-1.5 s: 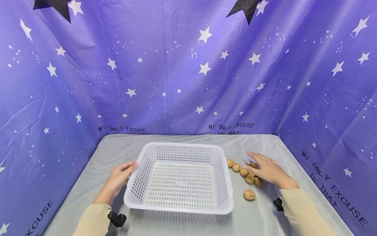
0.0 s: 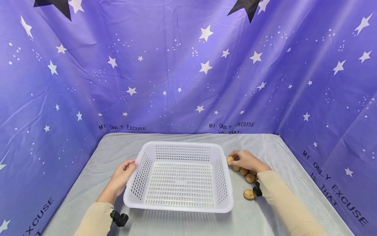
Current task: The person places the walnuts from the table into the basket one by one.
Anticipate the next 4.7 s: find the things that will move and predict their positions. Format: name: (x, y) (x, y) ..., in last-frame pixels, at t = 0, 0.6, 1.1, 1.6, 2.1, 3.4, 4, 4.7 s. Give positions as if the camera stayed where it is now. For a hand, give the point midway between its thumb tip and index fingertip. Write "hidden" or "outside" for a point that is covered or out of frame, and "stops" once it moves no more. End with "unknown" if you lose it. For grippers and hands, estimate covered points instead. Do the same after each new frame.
light brown walnut: (230, 160) (228, 143) (205, 140) (180, 152) (166, 161) (161, 166) stops
right hand: (232, 161) (231, 144) (207, 141) (181, 154) (167, 164) (173, 158) (204, 148) (236, 156)

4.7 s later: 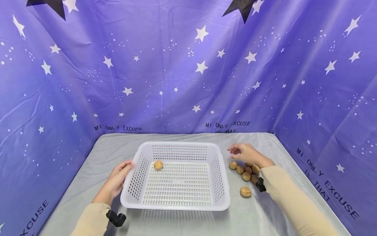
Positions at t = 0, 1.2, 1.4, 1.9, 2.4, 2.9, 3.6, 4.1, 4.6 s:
light brown walnut: (233, 166) (233, 160) (233, 155) (221, 145) (194, 148) (175, 158) (168, 165) stops
right hand: (232, 154) (234, 159) (234, 155) (222, 145) (194, 148) (176, 159) (168, 166) (168, 163) (178, 154)

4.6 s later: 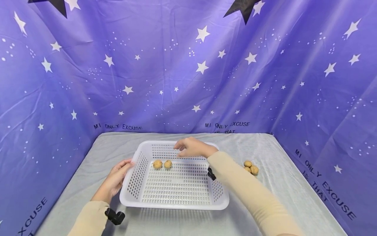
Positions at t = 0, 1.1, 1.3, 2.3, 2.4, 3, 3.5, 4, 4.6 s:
light brown walnut: (239, 170) (239, 170) (239, 170) (239, 168) (238, 166) (231, 151) (209, 147) (187, 152) (177, 164)
right hand: (177, 153) (231, 152) (235, 157) (240, 168) (240, 166) (233, 151) (209, 147) (187, 153) (178, 165)

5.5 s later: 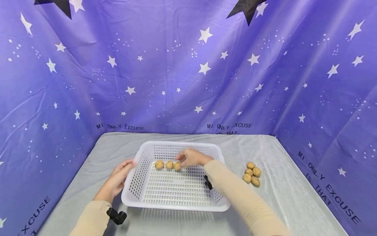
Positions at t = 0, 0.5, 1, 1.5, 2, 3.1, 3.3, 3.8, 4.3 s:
light brown walnut: (250, 166) (250, 166) (250, 166) (250, 166) (251, 166) (247, 158) (243, 153) (227, 147) (204, 151)
right hand: (179, 165) (185, 157) (207, 149) (234, 153) (252, 164) (249, 158) (246, 152) (230, 147) (206, 151)

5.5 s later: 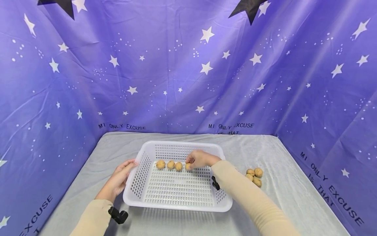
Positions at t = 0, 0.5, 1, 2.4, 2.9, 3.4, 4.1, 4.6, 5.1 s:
light brown walnut: (259, 172) (259, 172) (259, 172) (259, 172) (259, 173) (259, 170) (245, 153) (224, 146) (203, 152)
right hand: (189, 168) (189, 167) (193, 158) (251, 158) (260, 171) (261, 169) (247, 151) (225, 145) (203, 151)

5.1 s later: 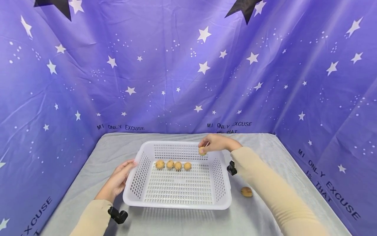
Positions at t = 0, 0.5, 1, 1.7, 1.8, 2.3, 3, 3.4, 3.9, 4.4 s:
light brown walnut: (202, 151) (196, 158) (198, 165) stops
right hand: (202, 150) (195, 159) (198, 166) (201, 164) (201, 162) (208, 151) (236, 151) (249, 162) (251, 171) (252, 168)

